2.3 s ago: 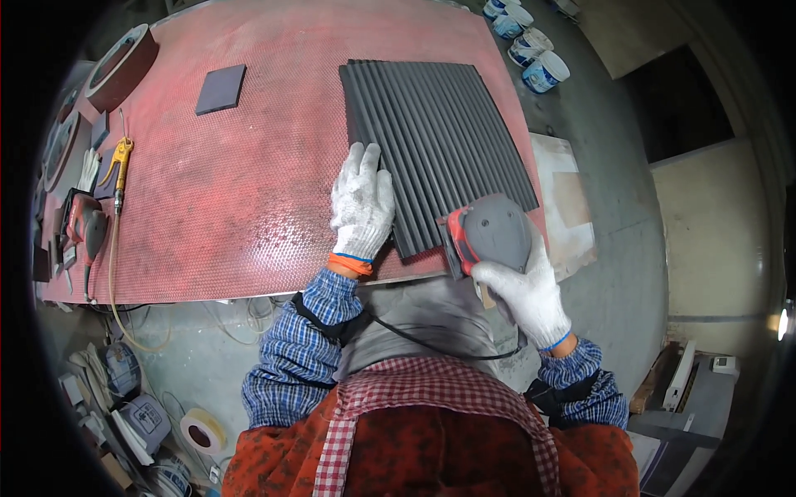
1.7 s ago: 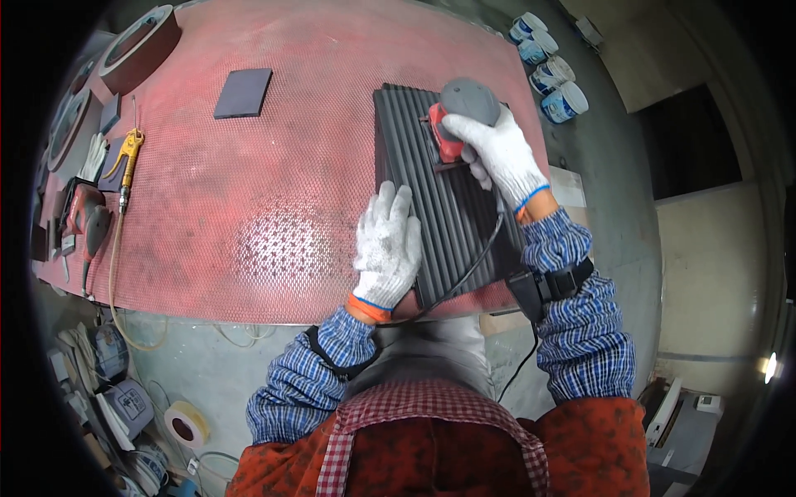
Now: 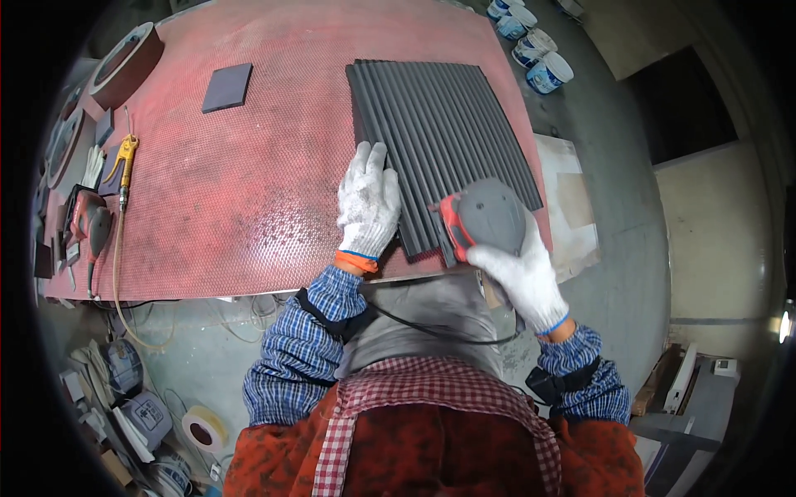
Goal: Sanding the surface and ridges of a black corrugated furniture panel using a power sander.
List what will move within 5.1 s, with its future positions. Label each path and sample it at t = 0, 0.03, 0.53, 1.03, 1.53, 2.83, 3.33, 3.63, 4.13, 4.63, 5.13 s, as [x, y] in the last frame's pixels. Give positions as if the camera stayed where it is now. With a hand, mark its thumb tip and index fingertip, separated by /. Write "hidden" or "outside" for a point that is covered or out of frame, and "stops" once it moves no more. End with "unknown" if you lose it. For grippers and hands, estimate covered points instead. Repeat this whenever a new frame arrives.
red and grey power sander: [479, 221] [481, 229] [480, 243] [437, 129] [392, 39] [455, 191] [478, 253] [465, 242] [403, 97] [376, 33] [511, 62]
left hand: [390, 175]/[380, 148] [389, 176]/[380, 149] [392, 187]/[379, 157] [396, 192]/[383, 160] [402, 199]/[389, 166] [397, 191]/[385, 159] [391, 199]/[383, 168] [391, 206]/[383, 175] [404, 213]/[385, 183] [404, 217]/[386, 183] [353, 184]/[335, 160]
right hand: [472, 250]/[505, 202] [474, 261]/[508, 209] [472, 276]/[505, 224] [424, 146]/[461, 128] [377, 34]/[399, 45] [443, 216]/[483, 179] [468, 289]/[505, 232] [453, 275]/[491, 223] [387, 107]/[407, 103] [359, 29]/[378, 47] [512, 92]/[516, 80]

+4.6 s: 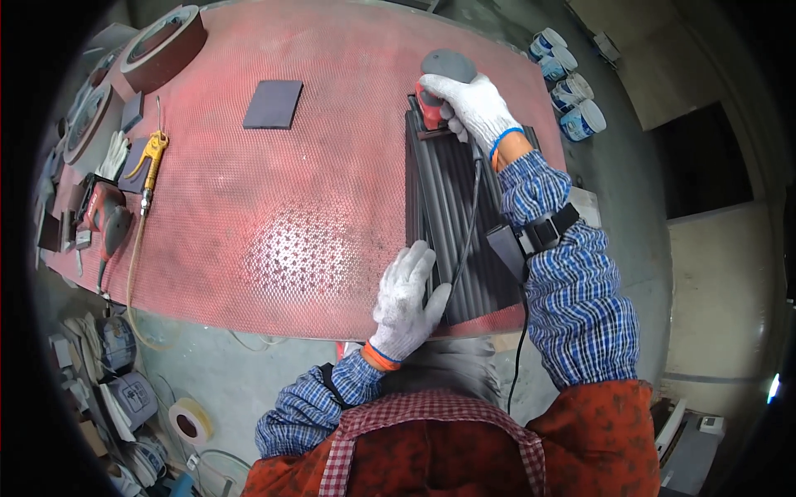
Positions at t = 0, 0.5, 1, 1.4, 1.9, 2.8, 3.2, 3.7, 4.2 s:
red and grey power sander: [442, 87] [581, 159] [607, 300] [608, 299] [604, 302] [587, 315] [585, 317] [586, 245] [562, 151]
black corrugated panel: [475, 203] [475, 203] [467, 209] [425, 203] [478, 223] [483, 237] stops
left hand: [442, 287]/[430, 253] [396, 249]/[381, 220] [416, 112]/[398, 109] [309, 134]/[307, 164] [451, 345]/[442, 341] [408, 270]/[381, 247] [406, 215]/[386, 184] [429, 189]/[406, 154] [429, 196]/[406, 160]
right hand: [425, 79]/[441, 102] [578, 196]/[581, 176] [628, 330]/[613, 340] [627, 326]/[605, 337] [619, 322]/[605, 332] [590, 334]/[598, 304] [586, 335]/[597, 305] [589, 256]/[590, 239] [564, 146]/[566, 144]

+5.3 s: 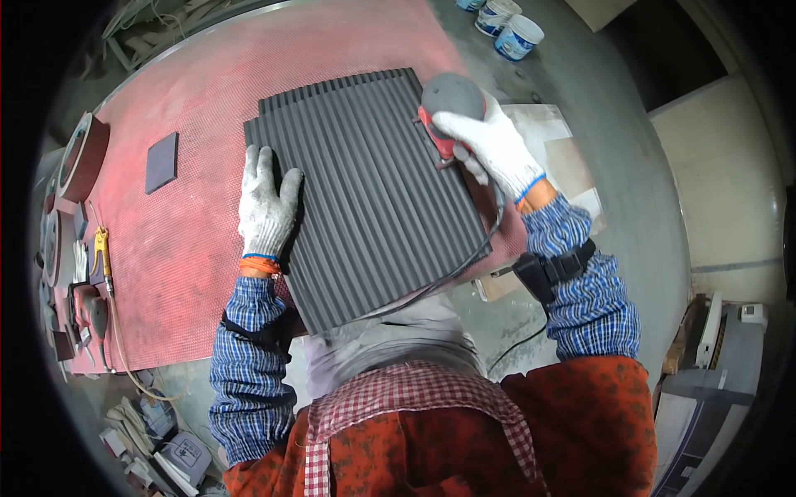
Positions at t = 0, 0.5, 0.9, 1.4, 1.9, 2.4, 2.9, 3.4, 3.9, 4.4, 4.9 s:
red and grey power sander: [448, 112] [509, 237] [518, 263] [491, 206] [424, 86] [399, 53] [423, 96] [493, 233] [504, 273] [476, 202] [405, 80]
right hand: [440, 116]/[461, 101] [508, 263]/[520, 219] [518, 292]/[537, 242] [491, 223]/[501, 195] [416, 83]/[436, 82] [388, 39]/[404, 47] [417, 97]/[433, 91] [491, 255]/[505, 211] [506, 302]/[523, 253] [475, 219]/[485, 194] [397, 75]/[417, 73]

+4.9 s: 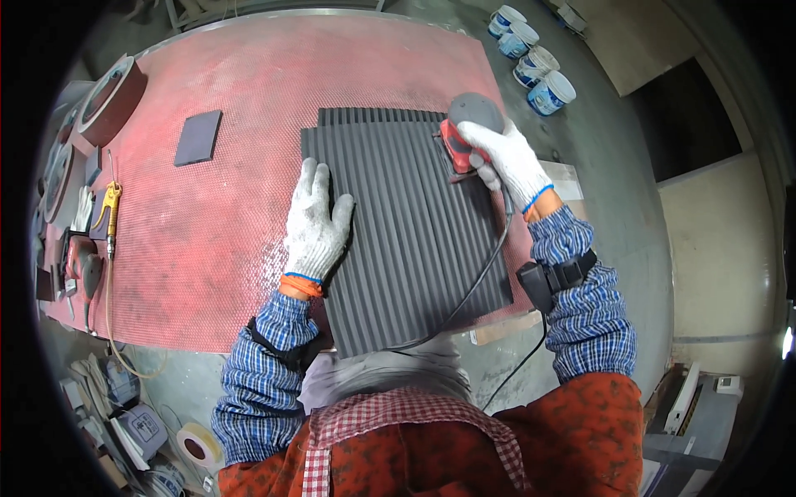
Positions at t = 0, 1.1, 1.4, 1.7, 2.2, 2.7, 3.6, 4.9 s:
red and grey power sander: [468, 132] [475, 177] [503, 270] [515, 325] [510, 326] [486, 223] [425, 97] [504, 335]
right hand: [465, 127]/[477, 126] [468, 187]/[489, 166] [500, 292]/[519, 250] [513, 350]/[539, 304] [508, 354]/[530, 309] [484, 238]/[501, 209] [420, 83]/[428, 92] [503, 370]/[526, 319]

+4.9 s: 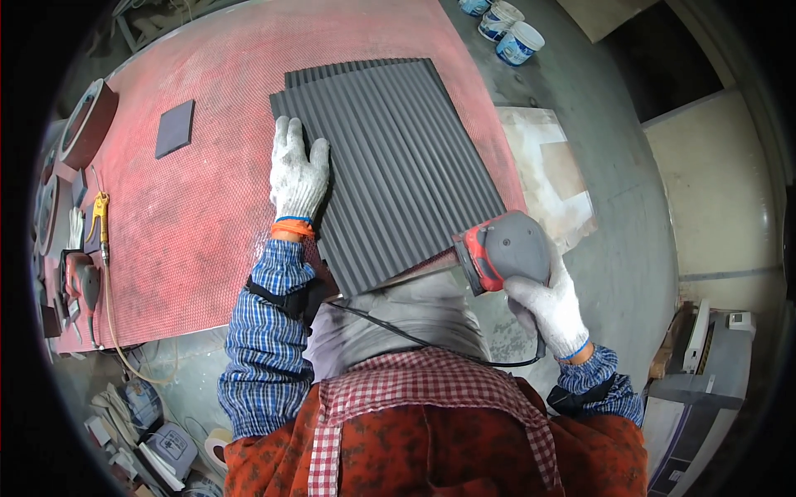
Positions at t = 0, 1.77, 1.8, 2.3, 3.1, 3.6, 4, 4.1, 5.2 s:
red and grey power sander: [502, 252] [362, 37] [362, 39] [420, 119] [483, 251] [438, 162] [376, 69] [367, 58] [405, 122]
right hand: [508, 286]/[523, 235] [353, 29]/[366, 37] [351, 30]/[365, 38] [412, 129]/[426, 115] [485, 287]/[500, 233] [437, 177]/[448, 150] [364, 66]/[378, 65] [353, 53]/[367, 55] [397, 136]/[414, 113]

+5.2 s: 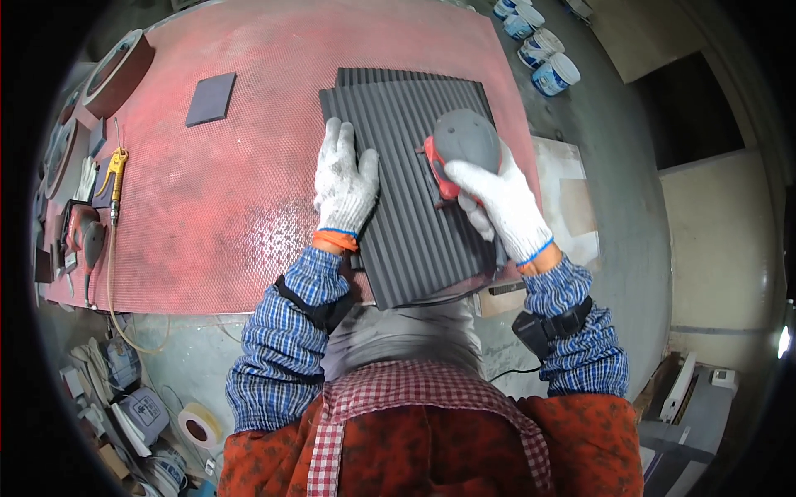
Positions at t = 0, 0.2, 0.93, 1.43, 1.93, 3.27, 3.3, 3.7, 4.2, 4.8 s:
red and grey power sander: [459, 152] [475, 206] [485, 262] [438, 141] [396, 54] [466, 240] [467, 246] [470, 273] [440, 185] [382, 59]
left hand: [367, 152]/[343, 126] [356, 155]/[339, 130] [354, 172]/[330, 146] [355, 182]/[331, 153] [359, 189]/[332, 155] [353, 179]/[331, 151] [353, 179]/[330, 150] [353, 185]/[345, 173] [353, 194]/[351, 182] [359, 196]/[338, 166]
right hand: [452, 167]/[466, 143] [470, 230]/[487, 192] [482, 297]/[504, 245] [429, 154]/[444, 136] [384, 45]/[396, 51] [458, 270]/[485, 222] [461, 281]/[487, 232] [468, 309]/[492, 255] [438, 203]/[461, 171] [373, 50]/[388, 61]

